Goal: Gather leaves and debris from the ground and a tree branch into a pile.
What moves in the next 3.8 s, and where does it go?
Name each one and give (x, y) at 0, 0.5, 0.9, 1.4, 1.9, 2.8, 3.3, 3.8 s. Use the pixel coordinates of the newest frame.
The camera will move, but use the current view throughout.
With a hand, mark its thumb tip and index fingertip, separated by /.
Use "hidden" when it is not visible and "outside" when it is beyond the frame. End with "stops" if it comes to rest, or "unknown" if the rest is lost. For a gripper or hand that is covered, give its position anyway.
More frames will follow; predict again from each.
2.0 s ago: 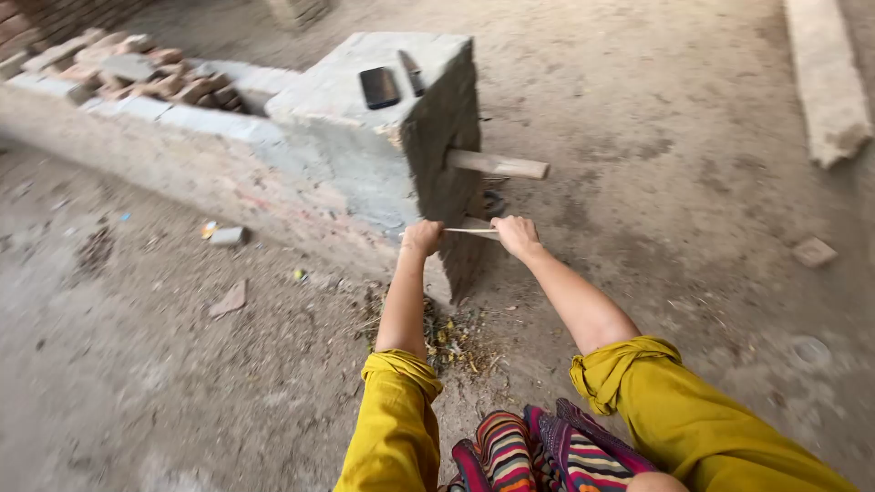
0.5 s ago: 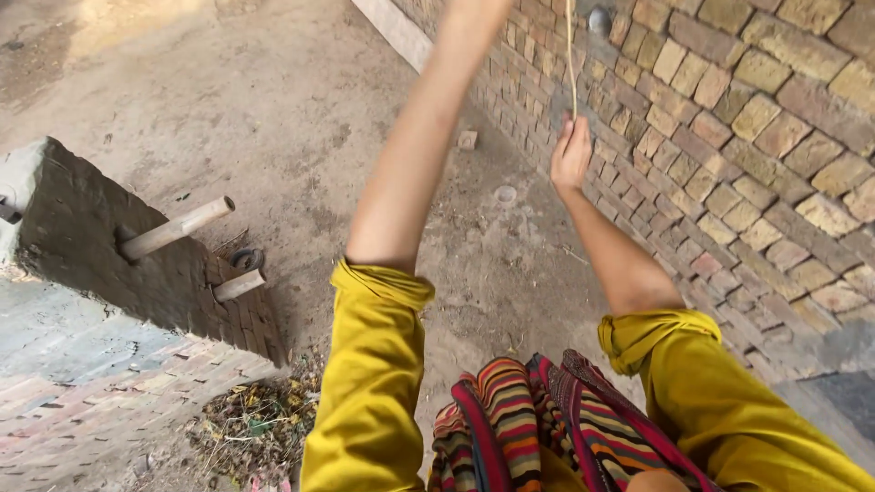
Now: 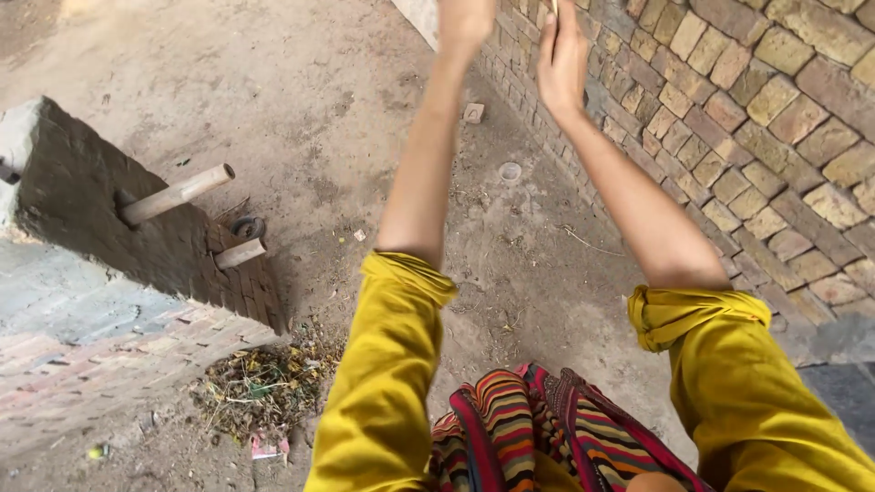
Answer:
thin wooden stick: (554, 8) outside outside outside outside outside outside outside
right hand: (555, 15)/outside outside outside outside outside outside outside outside

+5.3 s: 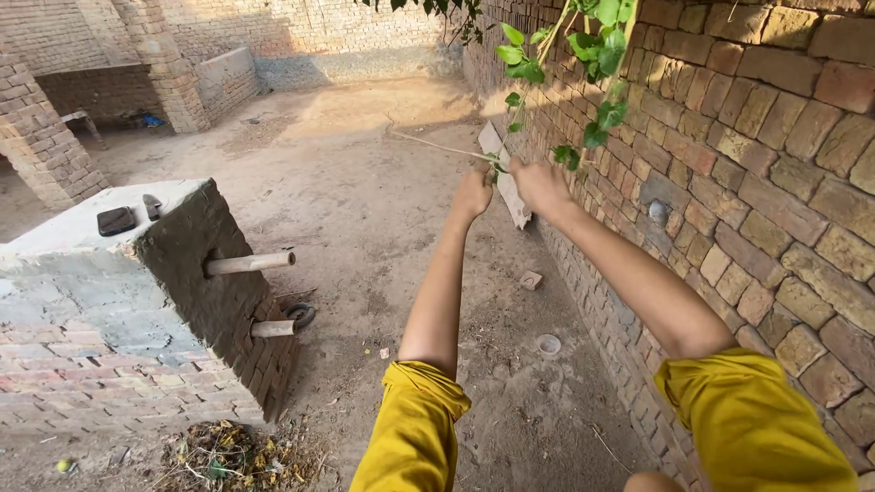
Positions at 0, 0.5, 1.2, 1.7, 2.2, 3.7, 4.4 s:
thin wooden stick: (444, 148) (470, 108) (499, 124) (472, 100) (480, 82) (486, 120) (560, 38)
leafy tree branches: (533, 66) (531, 73) (539, 62) (537, 54) (536, 55) (541, 68) (524, 31)
left hand: (492, 172)/(493, 173) (495, 171)/(495, 167) (494, 170)/(493, 175) (492, 162)/(492, 162) (487, 166)/(486, 172) (498, 172)/(498, 174) (412, 114)/(414, 111)
right hand: (528, 169)/(526, 169) (532, 150)/(532, 149) (539, 151)/(531, 147) (540, 148)/(537, 140) (536, 109)/(544, 116) (532, 142)/(533, 143) (620, 72)/(622, 79)

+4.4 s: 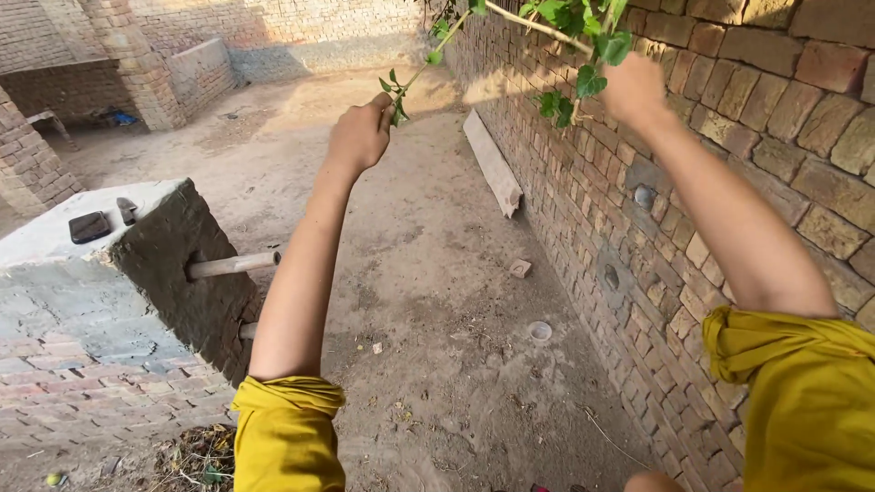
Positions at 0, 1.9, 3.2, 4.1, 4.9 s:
thin wooden stick: (536, 26) hidden (610, 6) (540, 130) (531, 131)
leafy tree branches: (499, 21) outside (580, 20) (585, 70) (573, 86)
left hand: (390, 109)/(392, 107) (589, 37)/outside (566, 93)/(569, 82) (569, 148)/(566, 151) (563, 153)/(559, 159)
right hand: (597, 59)/(600, 65) outside (712, 47)/(707, 44) (615, 177)/(615, 166) (611, 173)/(606, 163)

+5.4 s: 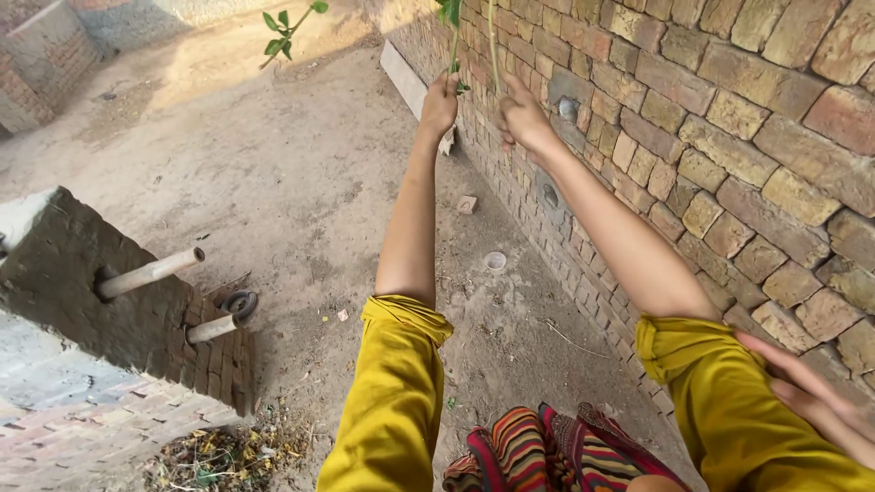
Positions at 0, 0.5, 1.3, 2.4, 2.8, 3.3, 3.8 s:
thin wooden stick: (494, 44) (460, 46) (468, 54) (476, 39) (486, 48) stops
leafy tree branches: (453, 25) (451, 48) (447, 47) (459, 84) (469, 91) (470, 89) (465, 96)
left hand: (457, 71)/(459, 72) (450, 89)/(447, 88) (451, 90)/(458, 99) (433, 136)/(449, 140) (465, 110)/(470, 128) (457, 91)/(465, 93) (305, 96)/(305, 90)
right hand: (500, 96)/(498, 72) (469, 94)/(459, 67) (484, 97)/(471, 72) (448, 52)/(451, 59) (458, 56)/(457, 58) (457, 55)/(456, 60) (453, 63)/(453, 68)

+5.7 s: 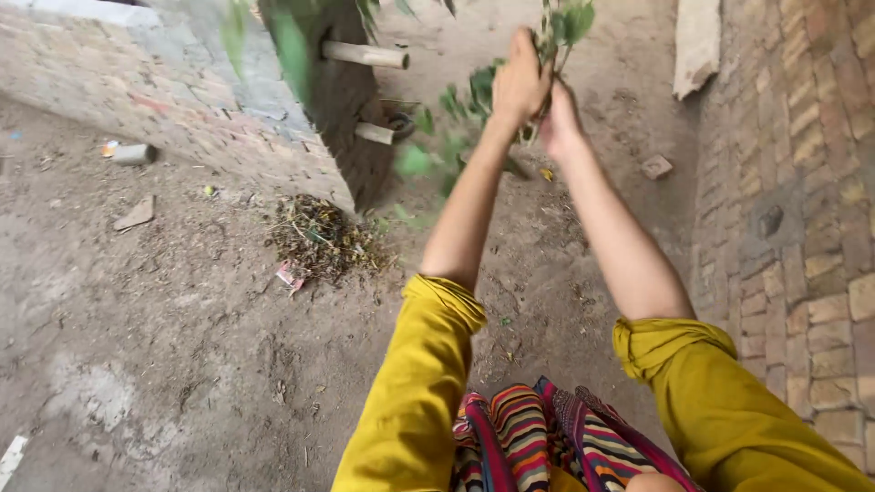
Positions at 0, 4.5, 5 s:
leafy tree branches: (492, 93) (467, 104) (459, 87)
left hand: (545, 54)/(524, 33) (514, 63)/(463, 11) (463, 55)/(448, 10)

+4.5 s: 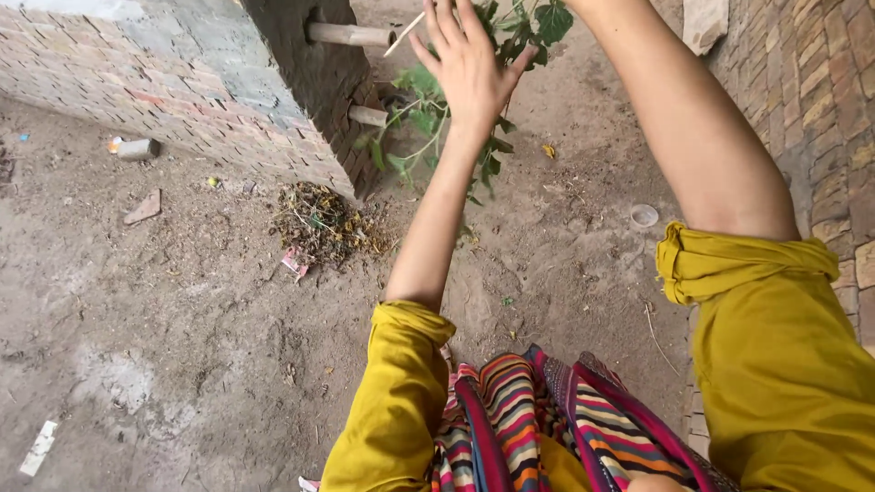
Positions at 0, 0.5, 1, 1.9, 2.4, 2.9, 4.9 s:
thin wooden stick: hidden hidden hidden hidden (505, 49) (507, 142) (539, 8)
leafy tree branches: (472, 89) (463, 70) (490, 76) (479, 75) (454, 77) (461, 105) (479, 102)
left hand: (520, 44)/outside (467, 37)/outside (501, 50)/(482, 6) (500, 44)/outside (455, 61)/(438, 28) (473, 76)/(480, 92) outside

